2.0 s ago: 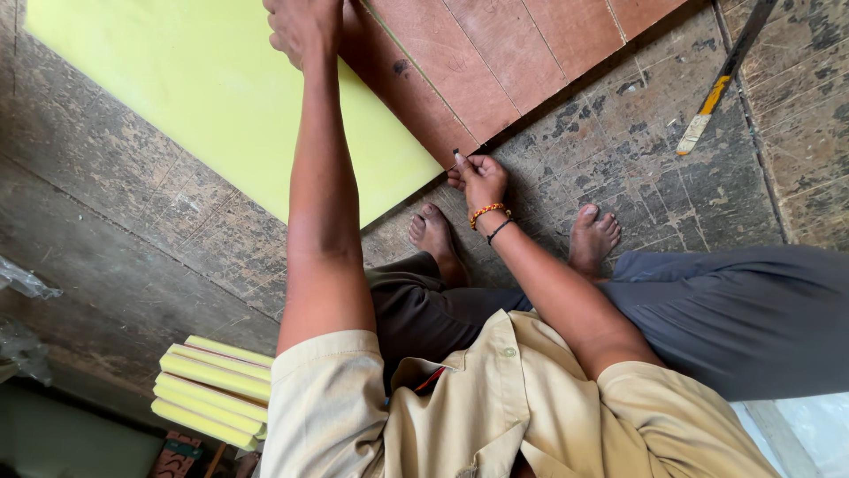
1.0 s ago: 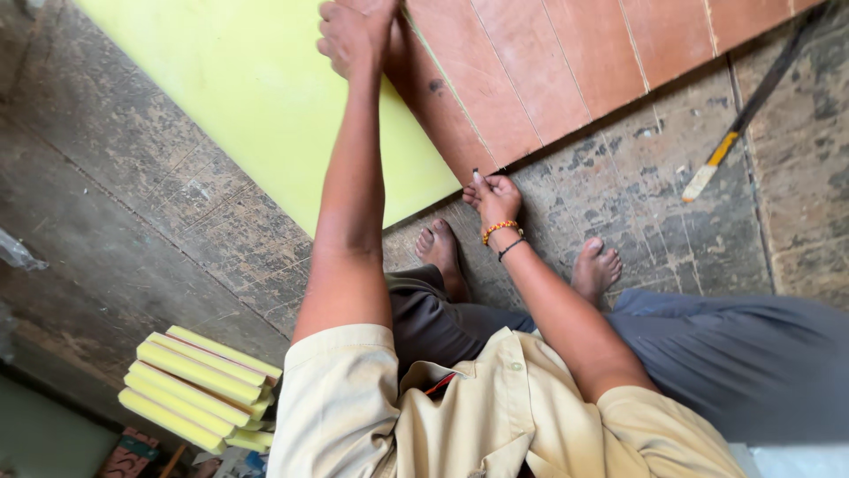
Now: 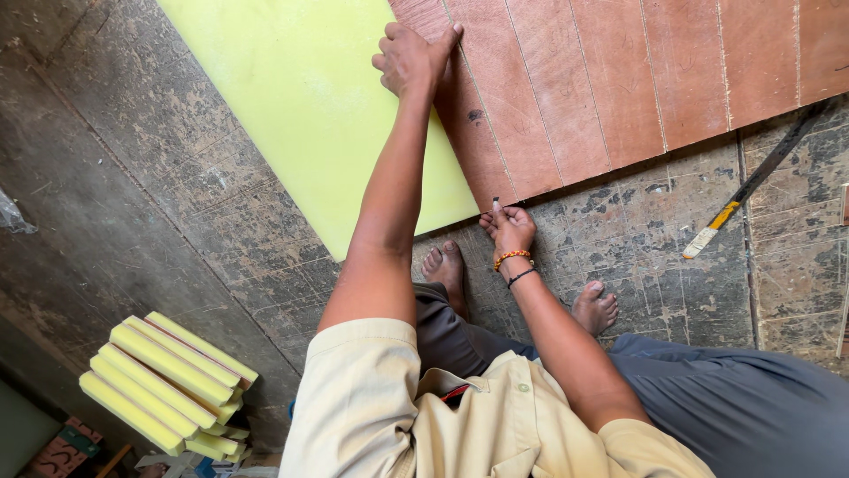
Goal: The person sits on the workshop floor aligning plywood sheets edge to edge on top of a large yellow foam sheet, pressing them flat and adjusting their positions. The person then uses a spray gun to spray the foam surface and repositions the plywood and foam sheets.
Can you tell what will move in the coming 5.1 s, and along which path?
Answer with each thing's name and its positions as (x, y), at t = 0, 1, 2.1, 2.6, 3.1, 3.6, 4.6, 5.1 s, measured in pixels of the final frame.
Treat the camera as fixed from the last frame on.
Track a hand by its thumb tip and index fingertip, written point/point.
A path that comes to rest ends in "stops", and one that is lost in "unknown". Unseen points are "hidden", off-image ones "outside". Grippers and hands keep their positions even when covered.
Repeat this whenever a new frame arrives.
narrow plywood strip with dark knot: (462, 96) (466, 102) (472, 111) (442, 47) (439, 36) (447, 39) (444, 56) (444, 56)
narrow plywood strip with printed lettering: (845, 206) (845, 206) (845, 206) (845, 206) (845, 206) (845, 206) outside outside
left hand: (461, 29)/(396, 35) (460, 34)/(399, 35) (459, 33)/(408, 33) (440, 5)/outside outside outside (477, 115)/(477, 61) (563, 186)/(576, 129)

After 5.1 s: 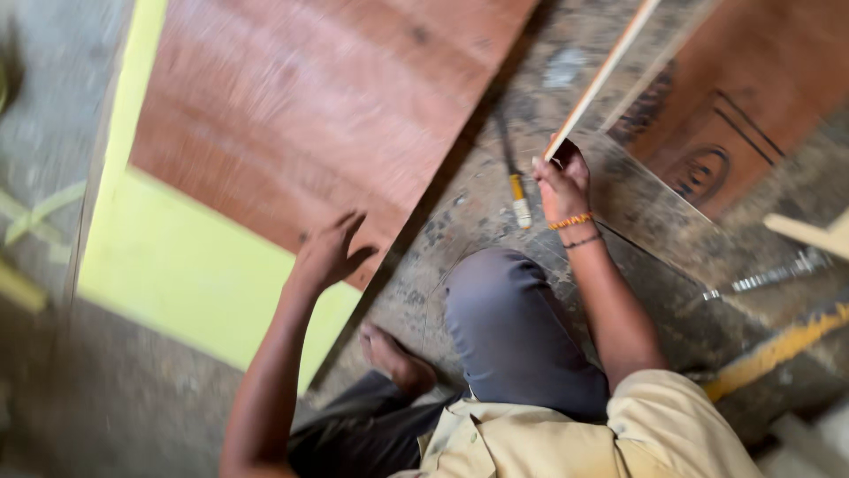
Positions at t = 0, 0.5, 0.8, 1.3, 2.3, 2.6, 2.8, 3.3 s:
narrow plywood strip with printed lettering: (604, 73) (356, 174) (224, 262) (159, 303) (231, 272) stops
left hand: (376, 250)/(361, 209) (340, 283)/(314, 256) (231, 239)/(196, 234) (133, 244)/(153, 229) (237, 206)/(206, 231) stops
right hand: (535, 163)/(546, 140) (471, 248)/(457, 220) (433, 256)/(403, 230) (358, 318)/(340, 292) (383, 299)/(391, 302) stops

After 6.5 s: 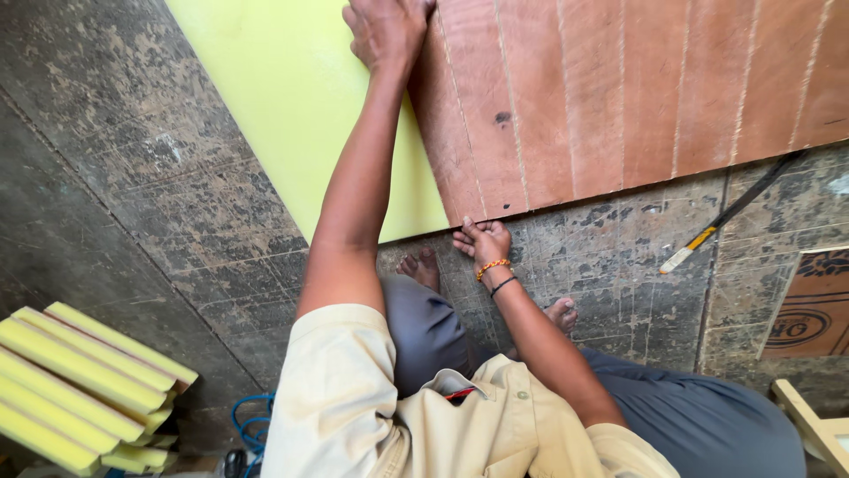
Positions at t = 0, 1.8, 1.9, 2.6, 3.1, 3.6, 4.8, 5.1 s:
narrow plywood strip with printed lettering: (436, 106) (434, 91) (420, 9) (413, 32) stops
wide plywood sheet with black logo: (809, 305) (809, 305) (809, 305) (809, 305) outside outside outside outside
right hand: (466, 216)/(476, 224) (464, 201)/(463, 197) (458, 203)/(458, 192) (601, 233)/(622, 216) (767, 302)/(786, 347) (774, 298)/(801, 342) (782, 346)/(798, 359) (797, 338)/(806, 326)

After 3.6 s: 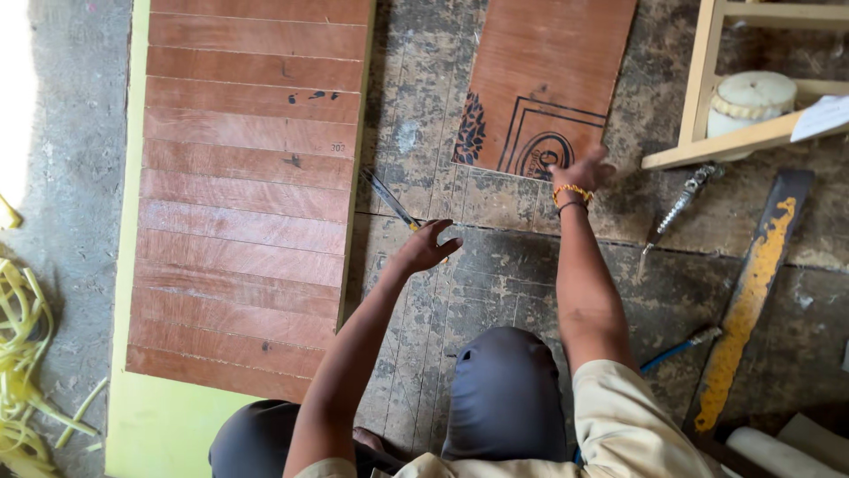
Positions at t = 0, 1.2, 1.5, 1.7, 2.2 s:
wide plywood sheet with black logo: (544, 80) (491, 101) (457, 100) (445, 106) (372, 164)
left hand: (463, 239)/(452, 214) (467, 203)/(454, 186) (442, 176)/(431, 158) (427, 169)/(413, 153) (321, 236)/(311, 220)
right hand: (546, 165)/(609, 143) (480, 224)/(496, 214) (463, 219)/(462, 207) (484, 183)/(483, 181) (394, 193)/(395, 181)

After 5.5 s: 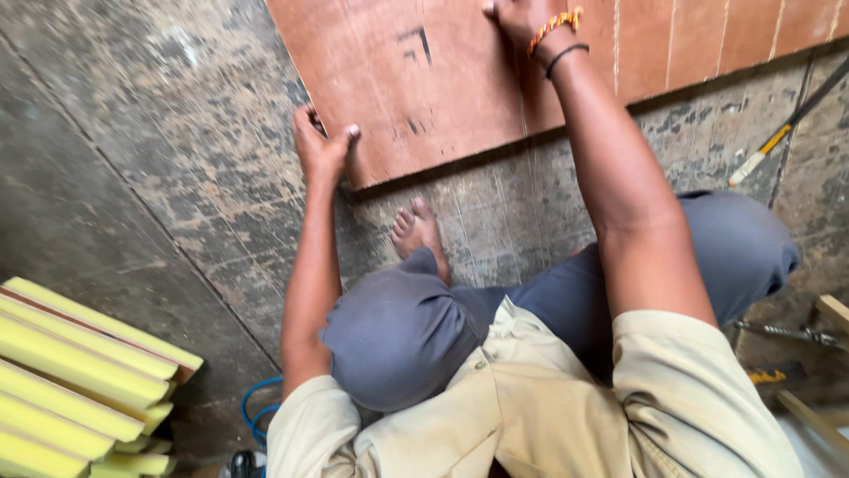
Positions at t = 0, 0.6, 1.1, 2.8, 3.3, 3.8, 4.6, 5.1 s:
narrow plywood strip with printed lettering: (541, 104) (541, 104) (541, 104) hidden outside outside outside outside
wide plywood sheet with black logo: (398, 66) outside outside outside stops
right hand: (487, 11)/(512, 3) outside outside (608, 69)/(636, 77) (515, 134)/(570, 109) (501, 157)/(533, 154) (504, 155)/(558, 142) (513, 142)/(556, 104)

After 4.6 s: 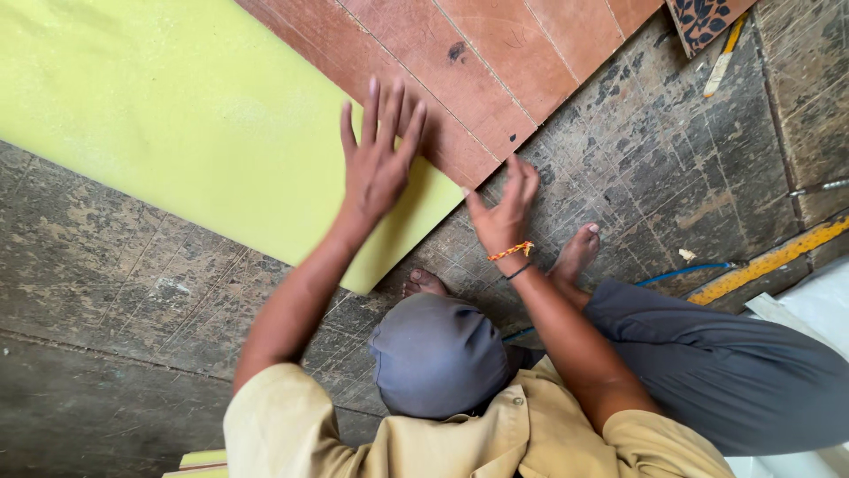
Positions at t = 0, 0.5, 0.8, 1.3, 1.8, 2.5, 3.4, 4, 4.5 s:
left hand: (400, 145)/(420, 106) (450, 192)/(421, 155) (451, 187)/(423, 149) (450, 185)/(419, 147) (444, 182)/(410, 150) (443, 180)/(411, 150) (440, 156)/(397, 119) (440, 159)/(397, 122) (425, 175)/(389, 141)
right hand: (463, 192)/(505, 155) (464, 182)/(482, 137) (469, 177)/(481, 138) (559, 173)/(555, 147) (537, 223)/(534, 215) (544, 203)/(541, 200) (647, 81)/(654, 78) (672, 100)/(677, 104) (786, 102)/(820, 93)

